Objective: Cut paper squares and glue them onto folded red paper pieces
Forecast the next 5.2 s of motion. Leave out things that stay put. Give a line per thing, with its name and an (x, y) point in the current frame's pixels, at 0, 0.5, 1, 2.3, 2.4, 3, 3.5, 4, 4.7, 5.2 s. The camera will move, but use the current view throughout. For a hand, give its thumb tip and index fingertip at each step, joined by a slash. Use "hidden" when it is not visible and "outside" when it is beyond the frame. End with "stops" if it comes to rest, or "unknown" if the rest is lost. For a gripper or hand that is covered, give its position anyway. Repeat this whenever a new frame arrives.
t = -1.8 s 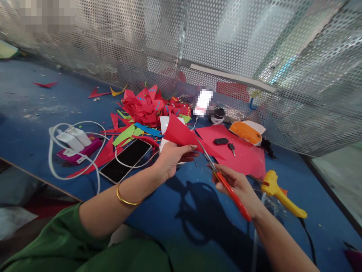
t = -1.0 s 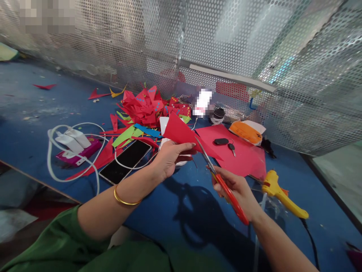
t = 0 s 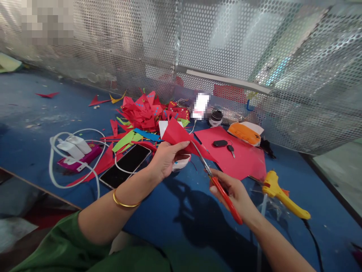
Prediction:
scissors with red and yellow handles: (215, 181) (215, 182) (216, 182) (215, 182) (215, 182) (215, 181) (213, 180) (216, 170) (215, 177) (215, 177)
folded red paper triangle: (179, 136) (183, 140) (185, 138) (187, 147) (187, 147) (188, 147) (189, 150) (173, 129) (155, 121) (153, 122)
left hand: (191, 141)/(189, 142) (195, 148)/(194, 148) (192, 140)/(191, 143) (191, 145)/(188, 144) (190, 145)/(188, 144) (189, 147)/(189, 146) (192, 148)/(191, 147) (167, 124)/(169, 125) (145, 119)/(147, 120) (143, 118)/(144, 120)
right hand: (207, 186)/(203, 172) (206, 185)/(201, 172) (206, 183)/(202, 173) (207, 186)/(203, 174) (207, 185)/(203, 177) (207, 188)/(203, 173) (205, 183)/(202, 173) (217, 175)/(220, 168) (179, 144)/(178, 130) (162, 119)/(163, 122)

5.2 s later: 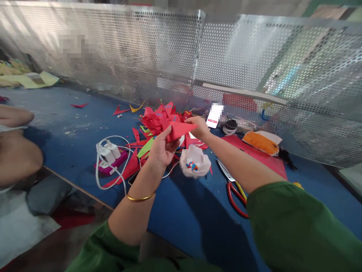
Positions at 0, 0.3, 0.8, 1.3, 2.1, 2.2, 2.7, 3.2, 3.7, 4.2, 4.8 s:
folded red paper triangle: (180, 130) (189, 138) (206, 154) (227, 181) (230, 196) (232, 197) (230, 215) (230, 209) (217, 213) (218, 214) (220, 214)
left hand: (171, 127)/(172, 128) (184, 130)/(184, 131) (207, 146)/(207, 148) (222, 176)/(218, 180) (228, 189)/(225, 193) (232, 193)/(225, 196) (226, 198)/(223, 200) (228, 202)/(220, 204) (213, 195)/(215, 190) (212, 228)/(213, 220) (214, 225)/(216, 225)
right hand: (184, 127)/(184, 130) (177, 118)/(180, 121) (206, 144)/(207, 147) (261, 173)/(251, 177) (242, 208)/(239, 209) (242, 209)/(240, 211) (245, 219)/(247, 229) (254, 214)/(248, 201) (227, 229)/(219, 215) (234, 233)/(224, 220) (233, 242)/(224, 226)

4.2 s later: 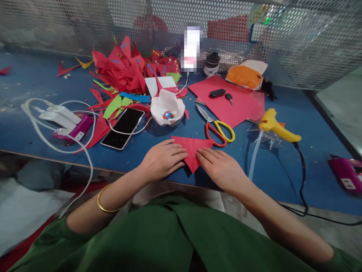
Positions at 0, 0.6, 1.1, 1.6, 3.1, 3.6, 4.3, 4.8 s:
left hand: (185, 162)/(188, 157) (185, 159)/(189, 159) (184, 160)/(187, 160) (184, 159)/(187, 159) (183, 153)/(182, 157) (186, 157)/(182, 157) (187, 153)/(185, 157) (187, 152)/(184, 156)
right hand: (204, 161)/(197, 155) (201, 166)/(195, 158) (201, 166)/(195, 165) (216, 170)/(224, 152) (205, 158)/(211, 145) (206, 158)/(210, 146) (226, 143)/(225, 133) (220, 130)/(219, 114)

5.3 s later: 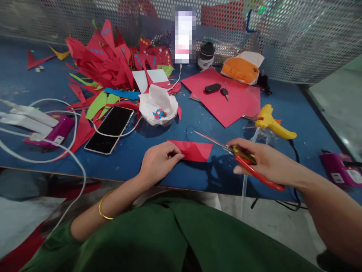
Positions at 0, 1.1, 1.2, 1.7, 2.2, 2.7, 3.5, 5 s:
scissors with red and yellow handles: (238, 156) (231, 154) (228, 141) (201, 122) (208, 126) stops
small red paper scrap: hidden (174, 137) (174, 137) (174, 137) (169, 134) (159, 57) hidden hidden
right hand: (230, 168)/(226, 148) (220, 159)/(223, 153) (217, 144)/(222, 139) (197, 129)/(198, 128) (174, 135)/(172, 140) (160, 61)/(157, 60) (198, 159)/(199, 153) (198, 159)/(205, 149)

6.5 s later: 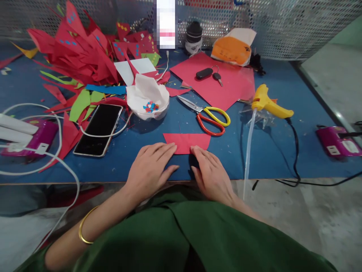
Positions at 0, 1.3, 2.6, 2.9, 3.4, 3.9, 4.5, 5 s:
folded red paper triangle: (186, 144) (195, 130) (189, 146) stops
left hand: (178, 166)/(179, 148) (188, 139)/(185, 132) (183, 161)/(186, 159) (180, 155)/(180, 158) (180, 153)/(177, 156) (179, 152)/(176, 156) (181, 153)/(184, 149) (184, 171)/(191, 157)
right hand: (193, 167)/(190, 147) (218, 145)/(218, 128) (197, 160)/(193, 158) (199, 155)/(199, 155) (200, 152)/(202, 156) (199, 152)/(203, 156) (199, 152)/(203, 156) (201, 164)/(195, 150)

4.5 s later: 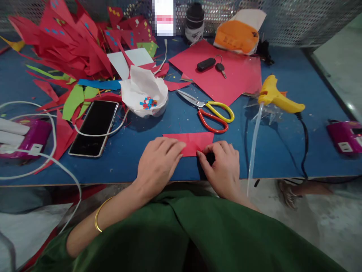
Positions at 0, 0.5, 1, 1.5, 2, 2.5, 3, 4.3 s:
folded red paper triangle: (190, 144) (189, 143) (188, 145) (192, 124) (185, 91) (189, 103) (193, 96) (184, 96)
left hand: (181, 153)/(184, 148) (184, 171)/(192, 156) (183, 166)/(179, 161) (195, 126)/(187, 123) (192, 103)/(188, 101) (194, 115)/(190, 112) (195, 116)/(189, 110) (188, 106)/(186, 101)
right hand: (200, 151)/(205, 154) (203, 164)/(197, 149) (200, 158)/(197, 156) (208, 143)/(197, 134) (200, 96)/(202, 86) (200, 99)/(200, 101) (196, 105)/(205, 105) (212, 116)/(208, 99)

